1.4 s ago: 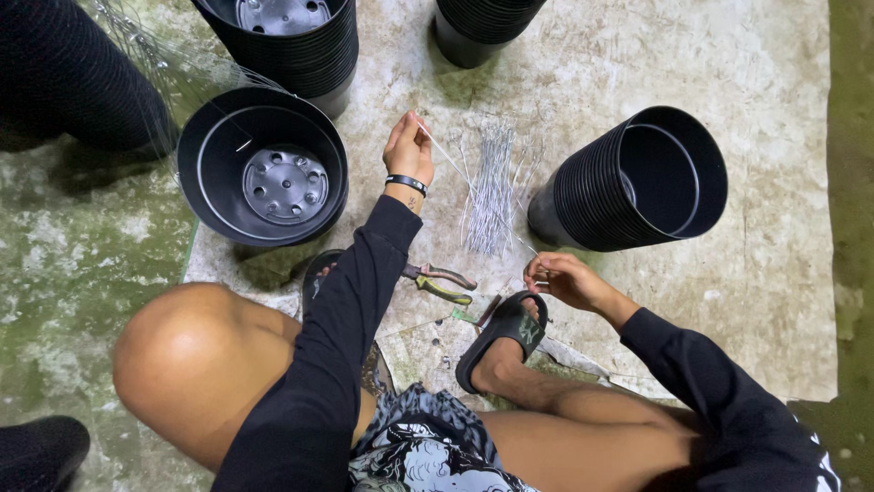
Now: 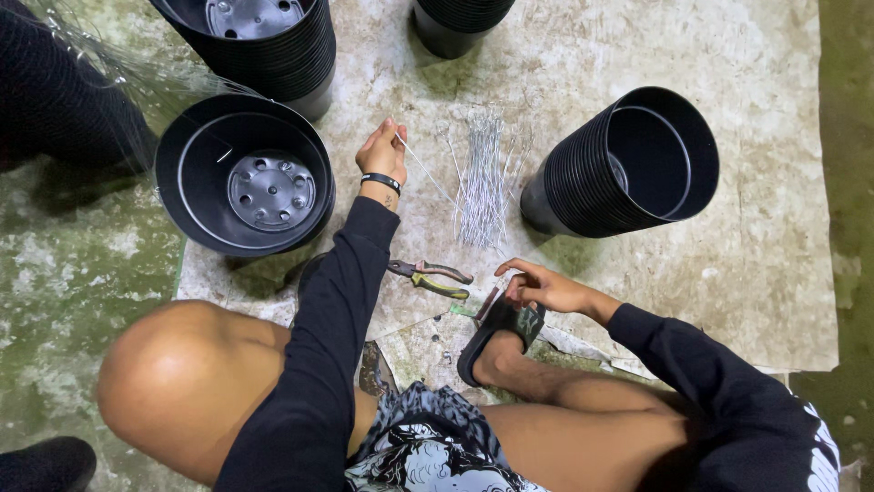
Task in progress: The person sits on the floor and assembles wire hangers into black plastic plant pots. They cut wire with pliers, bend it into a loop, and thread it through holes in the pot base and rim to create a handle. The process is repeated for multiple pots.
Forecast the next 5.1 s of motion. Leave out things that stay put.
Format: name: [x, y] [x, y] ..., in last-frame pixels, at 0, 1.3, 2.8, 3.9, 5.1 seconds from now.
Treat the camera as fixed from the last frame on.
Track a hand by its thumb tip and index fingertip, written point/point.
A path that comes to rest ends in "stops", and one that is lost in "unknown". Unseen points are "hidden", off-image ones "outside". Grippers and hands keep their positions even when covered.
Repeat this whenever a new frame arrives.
pliers with yellow-green and red handles: [427, 276] [427, 276] [418, 275] [430, 244] [429, 245]
thin wire hanger with hook: [430, 175] [526, 175] [455, 185] [414, 223] [411, 232]
left hand: [390, 111]/[393, 110] [520, 174]/[519, 173] [451, 185]/[450, 186] [414, 218]/[416, 220] [411, 226]/[414, 229]
right hand: [516, 297]/[496, 277] [540, 190]/[538, 168] [421, 279]/[419, 257] [430, 256]/[417, 235] [428, 261]/[421, 244]

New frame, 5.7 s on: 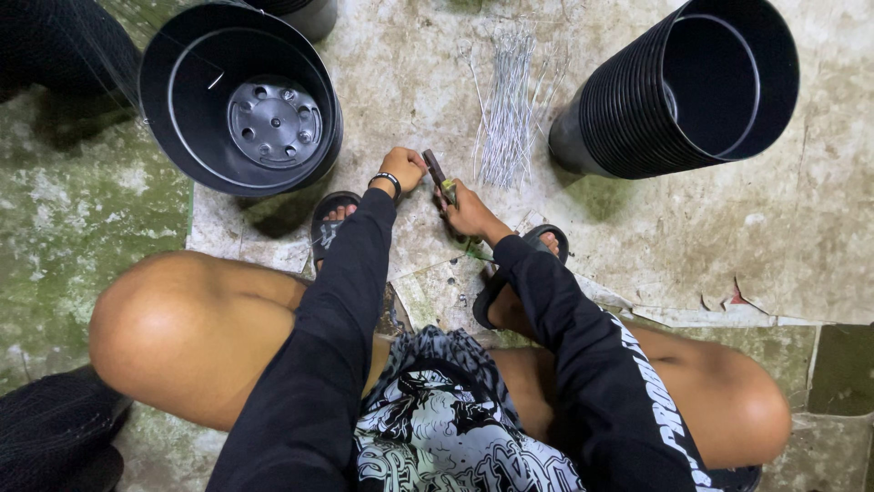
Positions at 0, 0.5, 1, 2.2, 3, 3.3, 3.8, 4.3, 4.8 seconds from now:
left hand: [428, 165]/[432, 166] [431, 163]/[434, 166] [431, 162]/[436, 165] [426, 165]/[432, 168] [447, 156]/[447, 153] [435, 165]/[436, 166] stops

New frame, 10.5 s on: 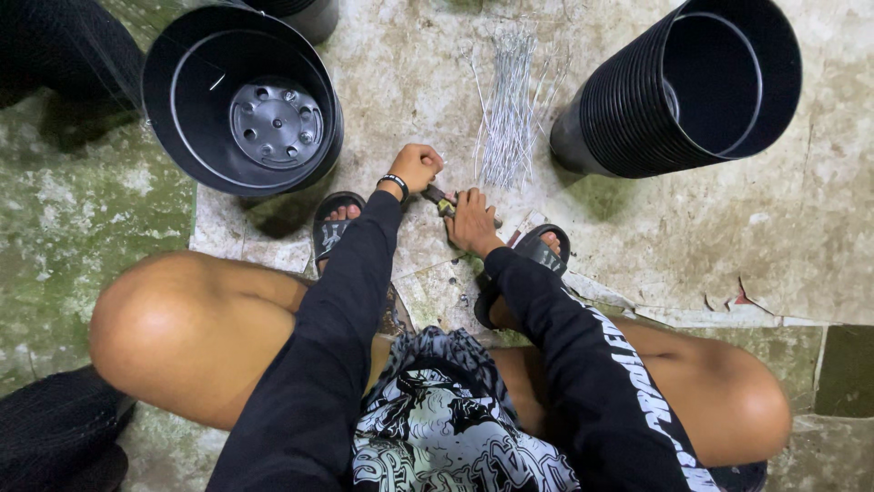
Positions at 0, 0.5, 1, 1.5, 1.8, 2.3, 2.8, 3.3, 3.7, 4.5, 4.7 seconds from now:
pliers with yellow-green and red handles: [447, 206] [500, 224] stops
thin wire hanger with hook: [441, 164] [519, 122] [567, 125] [566, 129] [566, 126] [564, 130] [560, 135] [559, 131] [550, 121] [630, 23] [676, 21]
left hand: [448, 161]/[448, 162] [525, 119]/[522, 118] [561, 124]/[556, 123] [557, 136]/[553, 130] [554, 129]/[547, 127] [553, 131]/[547, 128] [554, 134]/[550, 133] [554, 135]/[548, 133] [539, 128]/[540, 126] [567, 44]/[557, 39] outside
right hand: [439, 216]/[456, 192] [469, 151]/[461, 135] [570, 131]/[574, 126] [580, 132]/[588, 141] [581, 128]/[585, 135] [570, 141]/[576, 122] [565, 145]/[570, 135] [562, 142]/[571, 135] [550, 132]/[560, 133] [808, 13]/[802, 16] [727, 54]/[730, 63]

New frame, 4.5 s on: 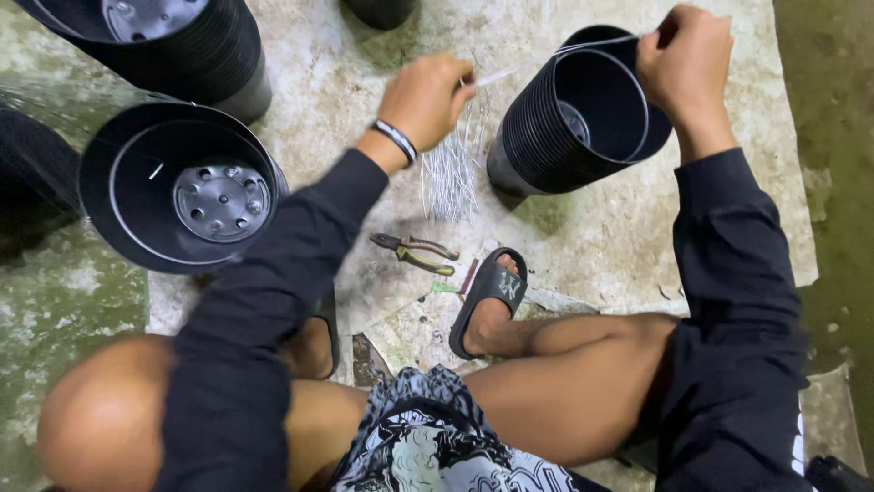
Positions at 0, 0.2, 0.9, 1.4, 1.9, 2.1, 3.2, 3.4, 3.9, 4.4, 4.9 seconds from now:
thin wire hanger with hook: [526, 63] [560, 57] [426, 162] [435, 162] [440, 163] [440, 166] [440, 169] [439, 169] [410, 132] [355, 127] [345, 112]
left hand: [476, 87]/[467, 85] [430, 32]/[417, 25] [418, 140]/[416, 93] [431, 159]/[429, 139] [433, 185]/[438, 168] [429, 182]/[431, 172] [438, 166]/[426, 163] [434, 170]/[422, 162] [397, 96]/[399, 106] [333, 57]/[334, 70] [311, 53]/[314, 68]
right hand: [664, 36]/[660, 39] [611, 76]/[616, 83] [458, 185]/[448, 165] [444, 169]/[440, 173] [448, 162]/[444, 164] [449, 161]/[446, 163] [446, 183]/[443, 180] [453, 180]/[453, 176] [459, 188]/[454, 184] [492, 233]/[484, 231] [482, 219]/[476, 211]

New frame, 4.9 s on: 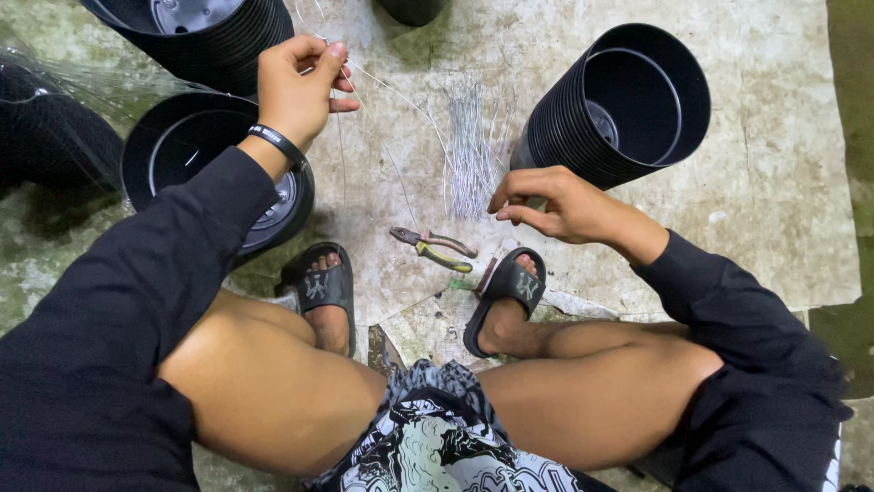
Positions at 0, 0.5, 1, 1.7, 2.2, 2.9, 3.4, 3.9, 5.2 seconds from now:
thin wire hanger with hook: [371, 107] [366, 104] [365, 100] [375, 112] [406, 111] [554, 112] [576, 116] [577, 117] [582, 112]
left hand: [341, 47]/[343, 62] [338, 42]/[342, 59] [333, 32]/[338, 47] [356, 47]/[349, 65] [392, 68]/[395, 72] [439, 180]/[454, 165] [421, 183]/[438, 182] [425, 188]/[437, 188] [425, 191]/[434, 187]
right hand: [501, 217]/[496, 210] [505, 198]/[503, 198] [506, 209]/[503, 208] [498, 212]/[511, 207] [491, 202]/[496, 171] [584, 66]/[577, 81] [637, 71]/[625, 85] [635, 72]/[623, 85] [645, 65]/[638, 76]

